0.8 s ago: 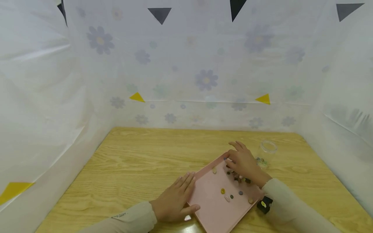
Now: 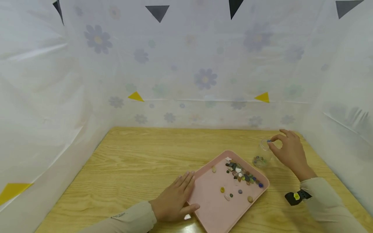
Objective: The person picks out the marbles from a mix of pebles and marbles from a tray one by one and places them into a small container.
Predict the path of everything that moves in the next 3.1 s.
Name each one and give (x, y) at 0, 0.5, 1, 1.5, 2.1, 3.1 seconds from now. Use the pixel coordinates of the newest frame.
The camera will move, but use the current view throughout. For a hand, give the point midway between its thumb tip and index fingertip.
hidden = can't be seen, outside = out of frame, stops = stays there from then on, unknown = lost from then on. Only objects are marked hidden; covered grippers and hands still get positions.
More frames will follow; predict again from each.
right hand: (271, 143) (273, 144) (272, 144) (273, 144) (268, 144) (239, 164)

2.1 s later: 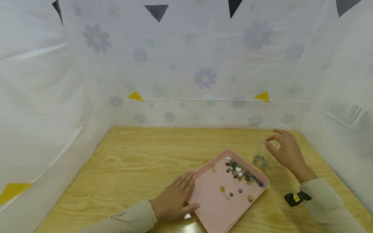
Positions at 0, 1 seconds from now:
right hand: (268, 143) (239, 164)

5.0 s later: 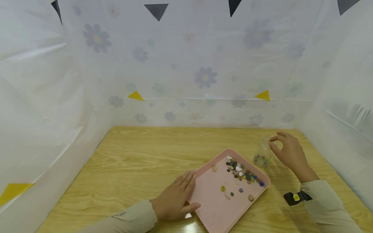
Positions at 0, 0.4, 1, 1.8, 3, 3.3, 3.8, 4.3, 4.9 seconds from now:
greenish glass marble: (248, 172) (248, 172) (248, 172) hidden hidden (247, 158) (268, 138) hidden hidden
right hand: (272, 143) (271, 142) (251, 165) (250, 172) (247, 169) (249, 160) (270, 141) stops

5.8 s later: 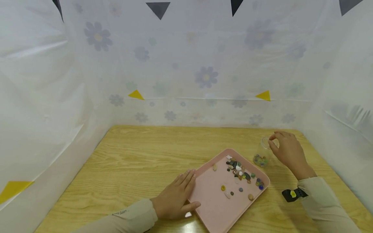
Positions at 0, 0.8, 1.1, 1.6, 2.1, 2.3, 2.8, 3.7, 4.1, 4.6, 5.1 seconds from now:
green glass marble: (253, 175) (253, 175) (253, 175) (253, 175) (253, 174) hidden hidden hidden (257, 152) (271, 140) (271, 141)
right hand: (272, 142) (256, 167) (255, 173) (254, 175) (254, 177) (254, 177) (254, 177) (254, 171) (258, 153) (272, 142) (273, 144)

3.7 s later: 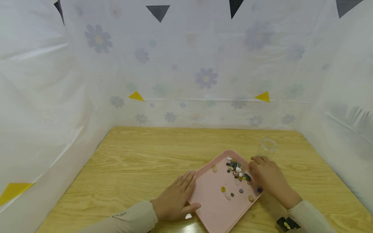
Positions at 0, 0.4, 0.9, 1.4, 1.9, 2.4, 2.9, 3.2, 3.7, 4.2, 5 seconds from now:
green glass marble: hidden (257, 152) (270, 140) (271, 142) hidden hidden hidden hidden hidden hidden hidden
right hand: (254, 172) (258, 154) (272, 142) (273, 144) (273, 145) (273, 145) (272, 152) (268, 169) (261, 182) stops

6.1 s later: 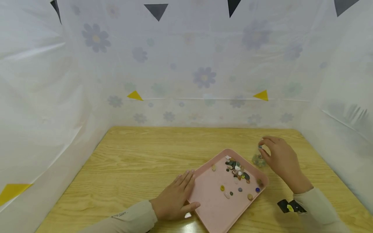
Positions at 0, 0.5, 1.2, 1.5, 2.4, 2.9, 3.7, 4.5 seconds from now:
blue-gray glass marble: (260, 148) (269, 140) hidden hidden hidden hidden hidden hidden
right hand: (261, 149) (270, 142) (270, 142) (270, 142) (271, 143) (262, 158) (261, 179) (261, 179)

